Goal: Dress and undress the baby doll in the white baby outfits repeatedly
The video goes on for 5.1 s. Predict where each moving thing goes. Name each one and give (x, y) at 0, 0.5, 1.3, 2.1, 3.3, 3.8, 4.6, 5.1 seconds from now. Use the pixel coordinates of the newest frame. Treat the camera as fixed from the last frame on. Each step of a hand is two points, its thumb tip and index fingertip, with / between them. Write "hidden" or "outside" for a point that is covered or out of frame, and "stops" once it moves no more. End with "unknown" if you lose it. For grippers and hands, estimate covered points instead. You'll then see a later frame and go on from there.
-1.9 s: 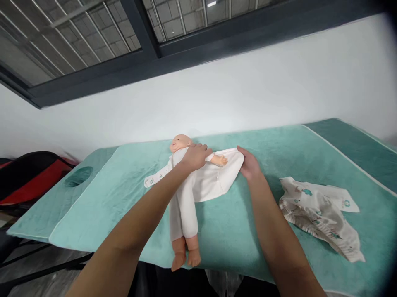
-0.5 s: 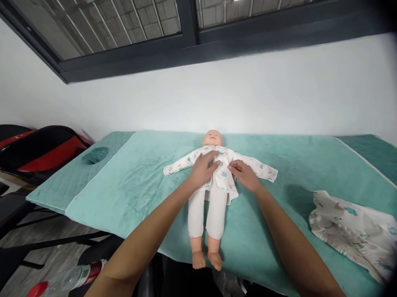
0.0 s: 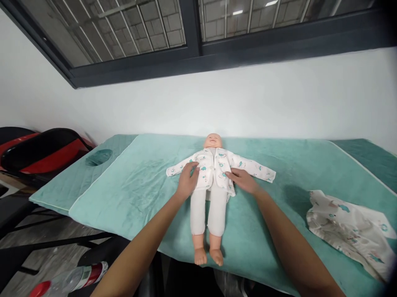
baby doll: (210, 186) (210, 186) (210, 186) (213, 180) (218, 171) stops
white printed baby shirt: (212, 170) (216, 170) (207, 168) (214, 160) (220, 162) stops
white printed baby pants: (349, 229) (349, 229) (349, 229) (349, 229) (292, 196) (214, 191) (195, 240) (197, 228)
left hand: (198, 167)/(199, 163) (215, 151)/(219, 149) (204, 145)/(208, 145) (202, 165)/(204, 159) (200, 178)/(200, 170) (194, 162)/(191, 157) (194, 218)/(205, 197) (167, 200)/(202, 192)
right hand: (226, 173)/(234, 180) (231, 166)/(231, 167) (213, 148)/(215, 153) (231, 166)/(228, 163) (258, 174)/(259, 180) (201, 188)/(205, 182) (209, 176)/(207, 180) (215, 201)/(207, 183)

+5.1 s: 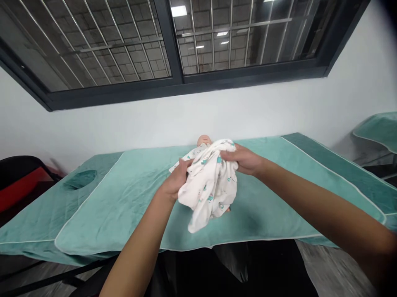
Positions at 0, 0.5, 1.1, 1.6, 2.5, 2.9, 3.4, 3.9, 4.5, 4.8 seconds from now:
white printed baby pants: (210, 183) (210, 181) (209, 186) (215, 210) (219, 206) (214, 199) (215, 190) (228, 194) (221, 186) (221, 187)
left hand: (193, 163)/(207, 165) (205, 171)/(207, 165) (206, 170)/(207, 164) unknown
right hand: (219, 156)/(211, 155) (213, 162)/(204, 168) (221, 176)/(210, 180) (222, 200)/(219, 197) (228, 196)/(224, 191) (223, 187)/(220, 185) unknown

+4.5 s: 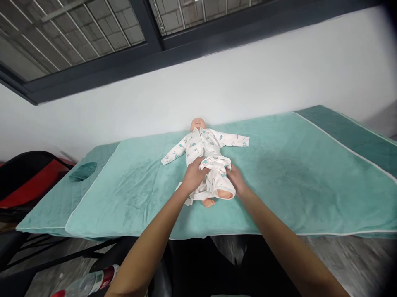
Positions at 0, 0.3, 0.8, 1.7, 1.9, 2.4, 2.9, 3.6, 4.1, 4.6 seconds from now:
white printed baby pants: (211, 180) (211, 182) (210, 174) (204, 173) (202, 174) (202, 178) (203, 177) (205, 176) (205, 189) (205, 205)
left hand: (208, 168)/(207, 166) (210, 174)/(206, 173) (202, 155)/(201, 155) (200, 159)/(199, 159) (192, 150)/(192, 153) (194, 157)/(191, 159) (193, 160)/(198, 160) (196, 159)/(197, 159) (196, 185)/(194, 183) (200, 215)/(196, 210)
right hand: (223, 166)/(221, 164) (224, 163)/(221, 161) (226, 159)/(223, 153) (208, 149)/(205, 153) (200, 165)/(199, 165) (202, 173)/(199, 170) (201, 174)/(195, 169) (203, 173)/(195, 169) (199, 181)/(197, 182) (202, 194)/(198, 189)

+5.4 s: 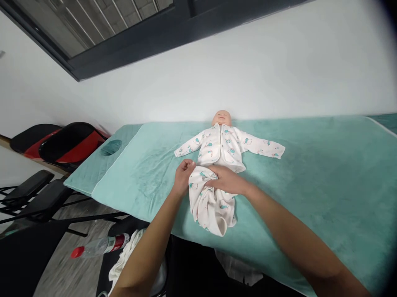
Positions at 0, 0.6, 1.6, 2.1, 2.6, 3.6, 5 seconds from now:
white printed baby shirt: (221, 146) (218, 139) (216, 144) (218, 144) (211, 133) stops
white printed baby pants: (210, 200) (211, 195) (210, 197) (210, 197) (210, 196) (213, 182) (217, 183)
left hand: (195, 163)/(193, 166) (200, 155)/(199, 156) (186, 155)/(183, 155) (201, 162)/(203, 162) (202, 160)/(199, 161) (209, 145)/(207, 143) (201, 155)/(202, 154)
right hand: (206, 183)/(206, 180) (227, 153)/(227, 152) (237, 149)/(241, 143) (261, 144)/(267, 146) (222, 169)/(229, 167) (225, 138)/(224, 138) (232, 149)/(238, 147)

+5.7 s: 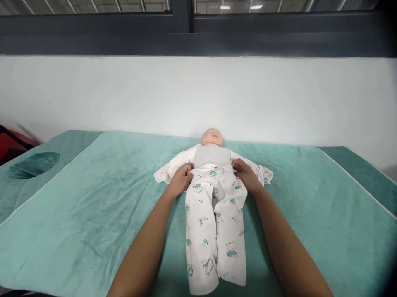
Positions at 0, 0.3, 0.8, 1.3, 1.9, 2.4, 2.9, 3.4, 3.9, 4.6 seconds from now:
white printed baby pants: (216, 223) (216, 224) (224, 223) (224, 221) (221, 222) (220, 222) (222, 215) (221, 214) (221, 212) (220, 210)
left hand: (192, 176)/(186, 175) (191, 179)/(190, 173) (196, 179)/(195, 172) (206, 185)/(204, 171) (198, 178)/(197, 171) (204, 172)/(204, 165) (198, 156)/(200, 158) (199, 160)/(198, 161) (195, 156)/(198, 157) (192, 166)/(194, 167)
right hand: (235, 176)/(234, 169) (237, 175)/(236, 169) (231, 171)/(233, 168) (230, 175)/(227, 172) (231, 171)/(231, 169) (232, 166)/(228, 164) (228, 156)/(227, 161) (226, 157)/(224, 158) (225, 152)/(227, 156) (226, 160)/(227, 160)

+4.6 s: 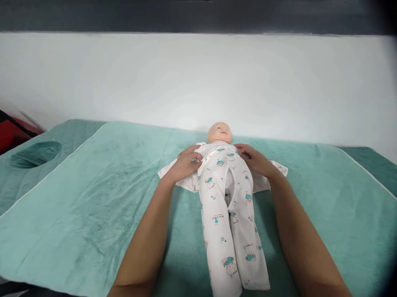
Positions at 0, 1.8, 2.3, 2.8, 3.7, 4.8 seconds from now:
baby doll: (225, 181) (217, 176) (220, 179) (219, 179) (220, 185) (220, 189)
white printed baby pants: (231, 213) (212, 211) (222, 215) (219, 212) (221, 219) (221, 224)
right hand: (238, 157)/(239, 158) (233, 171)/(227, 162) (232, 169)/(228, 161) (237, 172)/(234, 162) outside outside

